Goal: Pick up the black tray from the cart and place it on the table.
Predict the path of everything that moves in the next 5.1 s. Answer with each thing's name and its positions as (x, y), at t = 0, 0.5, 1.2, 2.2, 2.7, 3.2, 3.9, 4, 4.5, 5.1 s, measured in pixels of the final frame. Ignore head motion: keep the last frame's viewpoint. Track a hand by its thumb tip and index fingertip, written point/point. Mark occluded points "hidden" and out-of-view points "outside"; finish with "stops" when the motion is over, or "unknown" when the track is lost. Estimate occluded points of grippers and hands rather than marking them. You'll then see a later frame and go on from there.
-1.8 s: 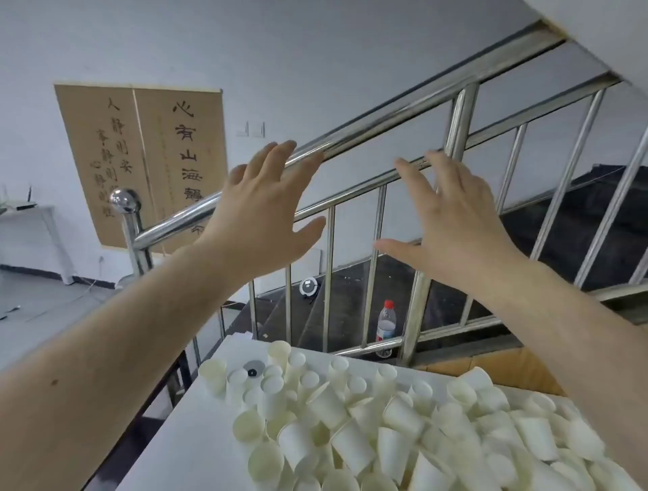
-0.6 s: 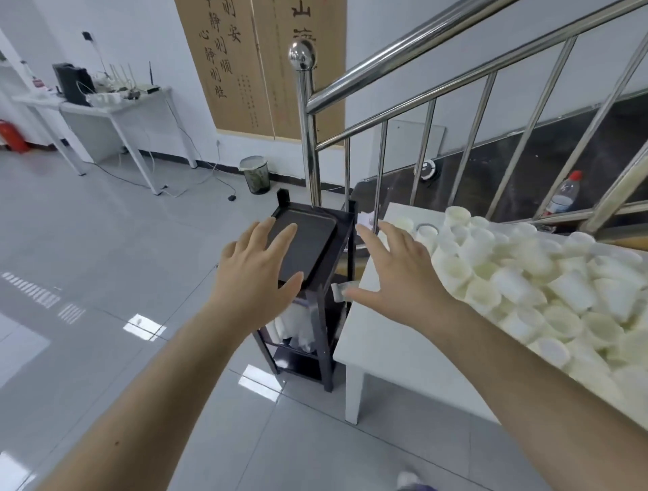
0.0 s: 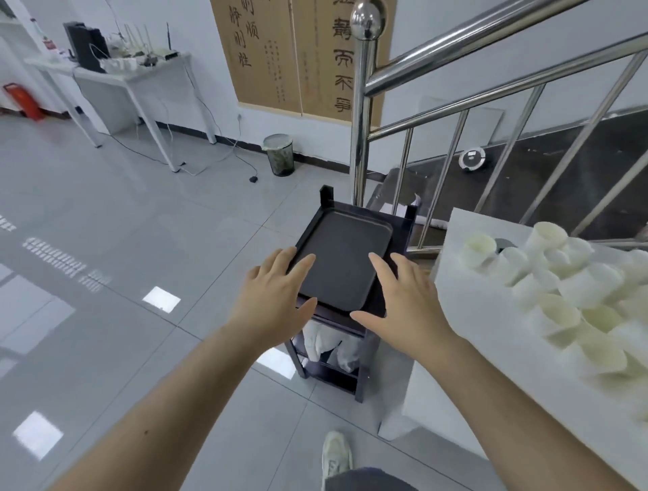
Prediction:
black tray: (341, 260) (341, 260) (341, 260) (338, 262) (336, 262) (333, 265) (334, 294) (338, 303) (384, 328) (462, 344)
left hand: (317, 294)/(312, 249) (286, 239)/(290, 211) (299, 228)/(316, 214) (348, 215)/(359, 216) (349, 212)/(360, 216) (345, 214)/(348, 216) (324, 228)/(334, 230) (323, 235)/(332, 237) (350, 253)/(362, 254) (401, 273)/(412, 271)
right hand: (350, 307)/(373, 248) (320, 269)/(347, 231) (311, 270)/(349, 270) (311, 284)/(313, 302) (300, 292)/(310, 297) (305, 303)/(322, 309) (338, 363)/(360, 364) (350, 379)/(374, 378) (436, 423)/(460, 410) (560, 430)/(572, 409)

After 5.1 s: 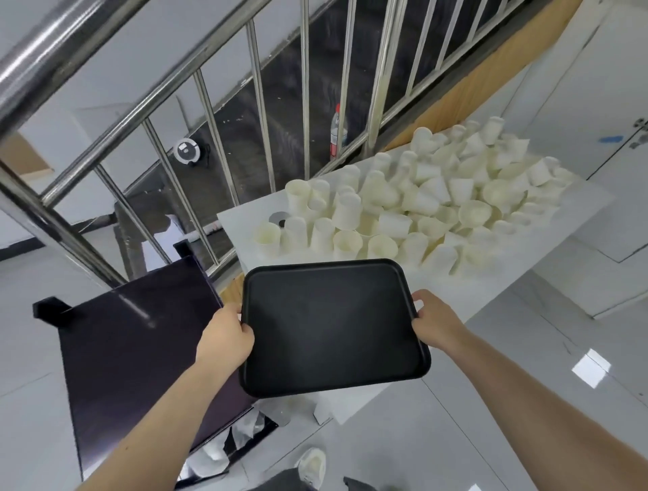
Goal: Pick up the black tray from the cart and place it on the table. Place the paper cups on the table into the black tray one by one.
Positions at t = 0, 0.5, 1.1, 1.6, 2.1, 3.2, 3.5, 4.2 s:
black tray: (332, 327) (374, 343) (369, 335) (367, 328) stops
white paper cup: (382, 249) (382, 249) (382, 249) (382, 249) (382, 249) (382, 249) (373, 239) (376, 242)
left hand: (239, 324)/(245, 309) (300, 378)/(301, 371) (309, 370)/(305, 358) (312, 359)/(304, 346) (314, 357)/(306, 345) (346, 281)/(333, 268) (351, 254)/(337, 240) (351, 252)/(346, 256)
right hand: (418, 320)/(410, 299) (444, 305)/(427, 290) (429, 297)/(414, 287) (426, 290)/(412, 283) (419, 287)/(413, 280) (380, 245)/(380, 248) (381, 244)/(381, 246) (386, 252)/(387, 251)

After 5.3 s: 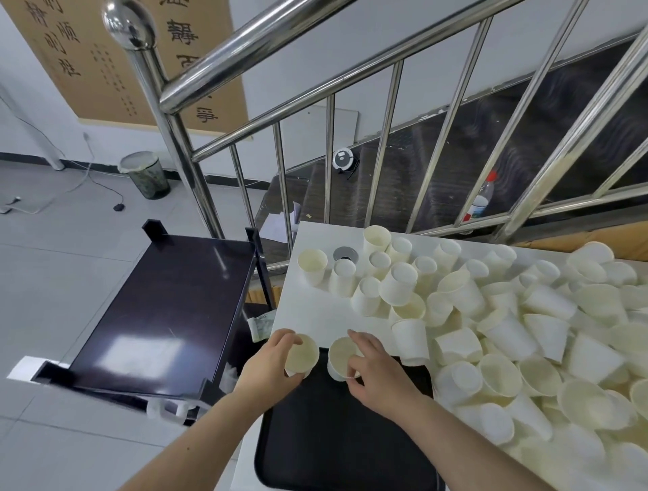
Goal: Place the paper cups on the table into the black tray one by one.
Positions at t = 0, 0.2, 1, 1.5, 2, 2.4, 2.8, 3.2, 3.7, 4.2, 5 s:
white paper cup: (410, 340) (410, 340) (410, 340) (410, 337) (409, 335) (401, 344) (383, 327) (288, 293) (279, 303) (279, 302) (374, 323)
white paper cup: (313, 266) (313, 266) (313, 266) (313, 266) (313, 266) (313, 266) (313, 266) (313, 266) (313, 266) (306, 269) (419, 326)
left hand: (305, 370)/(300, 340) (305, 369)/(302, 335) (313, 374)/(311, 326) (332, 342)/(333, 316) (343, 344)/(345, 319) (390, 325)/(377, 305) (384, 326)/(373, 301) (299, 304)/(287, 268) (288, 313)/(279, 277) (289, 312)/(279, 278) (383, 343)/(379, 292)
right hand: (350, 371)/(354, 374) (343, 371)/(346, 374) (349, 379)/(350, 362) (399, 350)/(429, 316) (400, 349)/(433, 313) (394, 361)/(406, 325) (380, 350)/(386, 313) (338, 299)/(336, 272) (315, 276)/(299, 248) (310, 278)/(310, 268) (418, 346)/(418, 295)

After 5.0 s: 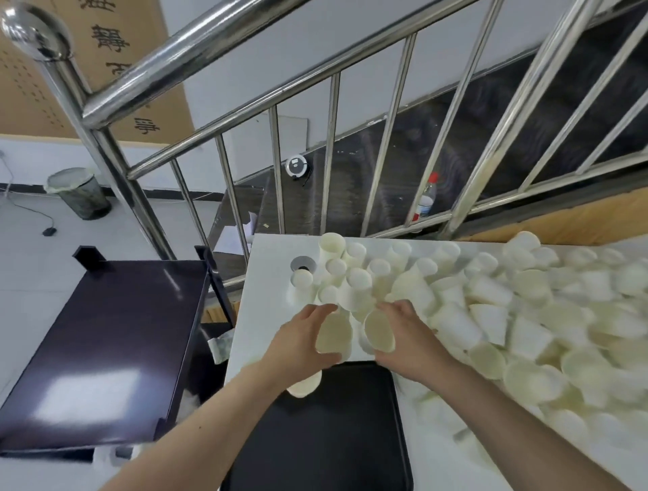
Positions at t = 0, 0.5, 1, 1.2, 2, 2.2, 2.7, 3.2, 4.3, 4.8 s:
white paper cup: (333, 334) (349, 364) (347, 373) stops
white paper cup: (377, 331) (376, 370) (376, 374) (377, 374) (383, 373) stops
white paper cup: (355, 290) (355, 290) (355, 290) (355, 290) (356, 289) (354, 292) (339, 293) (325, 312) (297, 315) (268, 357)
white paper cup: (368, 314) (368, 314) (368, 314) (368, 314) (368, 314) (368, 314) (368, 314) (366, 310) (352, 316) (340, 338)
left hand: (343, 353)/(336, 302) (351, 383)/(352, 332) (350, 394)/(350, 343) (351, 395)/(349, 341) (333, 354)/(331, 318) (324, 351)/(321, 315) (344, 325)/(313, 283) (336, 323)/(322, 273) (308, 326)/(294, 277) (284, 376)/(266, 318)
right hand: (377, 351)/(373, 301) (376, 386)/(373, 341) (376, 392)/(368, 342) (374, 394)/(368, 341) (357, 295)/(362, 259) (350, 290)/(350, 261) (351, 278)/(349, 269) (366, 311)/(368, 302) (342, 327)/(349, 301) (331, 355)/(325, 302)

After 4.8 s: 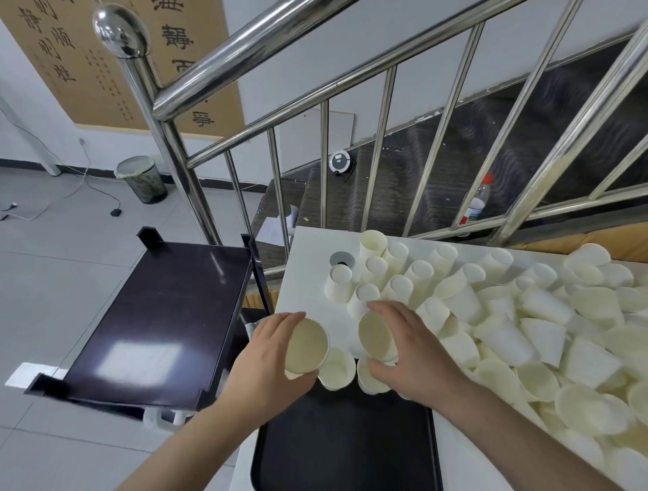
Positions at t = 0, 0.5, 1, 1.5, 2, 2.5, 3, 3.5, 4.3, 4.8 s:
white paper cup: (305, 346) (284, 413) (292, 415) stops
white paper cup: (378, 336) (330, 423) (329, 419) (330, 417) stops
white paper cup: (504, 339) (504, 339) (504, 339) (504, 339) (504, 339) (504, 339) (499, 334) (488, 365) (394, 366) (375, 384)
white paper cup: (460, 298) (460, 298) (460, 298) (460, 298) (460, 298) (460, 298) (460, 298) (460, 298) (458, 300) (445, 292)
left hand: (319, 366)/(306, 308) (297, 435)/(291, 376) (293, 436)/(301, 379) (292, 433)/(299, 377) (315, 412)/(308, 366) (407, 402)/(402, 364) (449, 413)/(436, 378) (484, 399)/(455, 349) (421, 384)/(400, 334) (401, 400)/(382, 348)
right hand: (367, 352)/(364, 299) (328, 441)/(316, 378) (329, 440)/(316, 373) (325, 443)/(320, 373) (367, 418)/(374, 358) (493, 368)/(503, 328) (500, 348)/(511, 309) (496, 390)/(492, 343) (462, 322)/(466, 282) (445, 304)/(458, 266)

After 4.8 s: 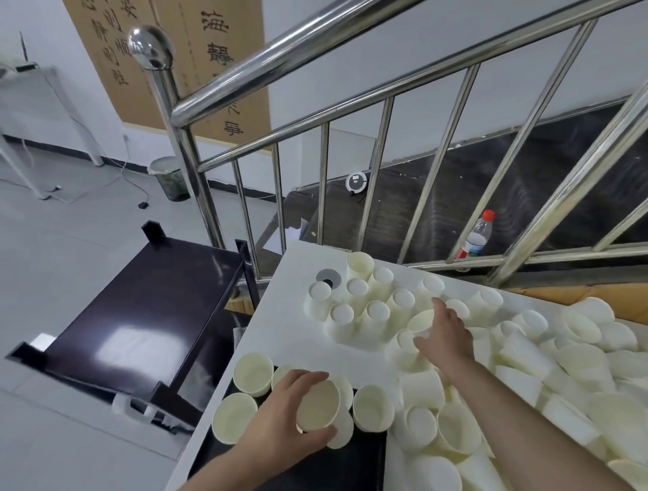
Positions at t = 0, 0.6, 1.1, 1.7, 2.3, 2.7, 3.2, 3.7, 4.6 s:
white paper cup: (319, 407) (332, 442) (327, 448) (328, 450) (327, 446) stops
white paper cup: (423, 326) (393, 418) (372, 460) (364, 458) (364, 459) (369, 456) stops
white paper cup: (340, 322) (340, 322) (340, 322) (340, 322) (340, 322) (340, 322) (340, 322) (334, 327) (315, 343)
left hand: (336, 427)/(330, 370) (344, 473)/(351, 406) outside/(348, 439) outside/(348, 448) outside/(343, 449) (333, 457)/(338, 420) (299, 384)/(300, 361) (290, 366)/(293, 344) (319, 357)/(306, 313)
right hand: (416, 338)/(436, 301) (381, 439)/(384, 378) (377, 486)/(370, 426) (360, 484)/(361, 420) (356, 489)/(362, 421) (362, 454)/(373, 405) (341, 348)/(344, 319) (338, 326)/(335, 305) (338, 324)/(336, 329)

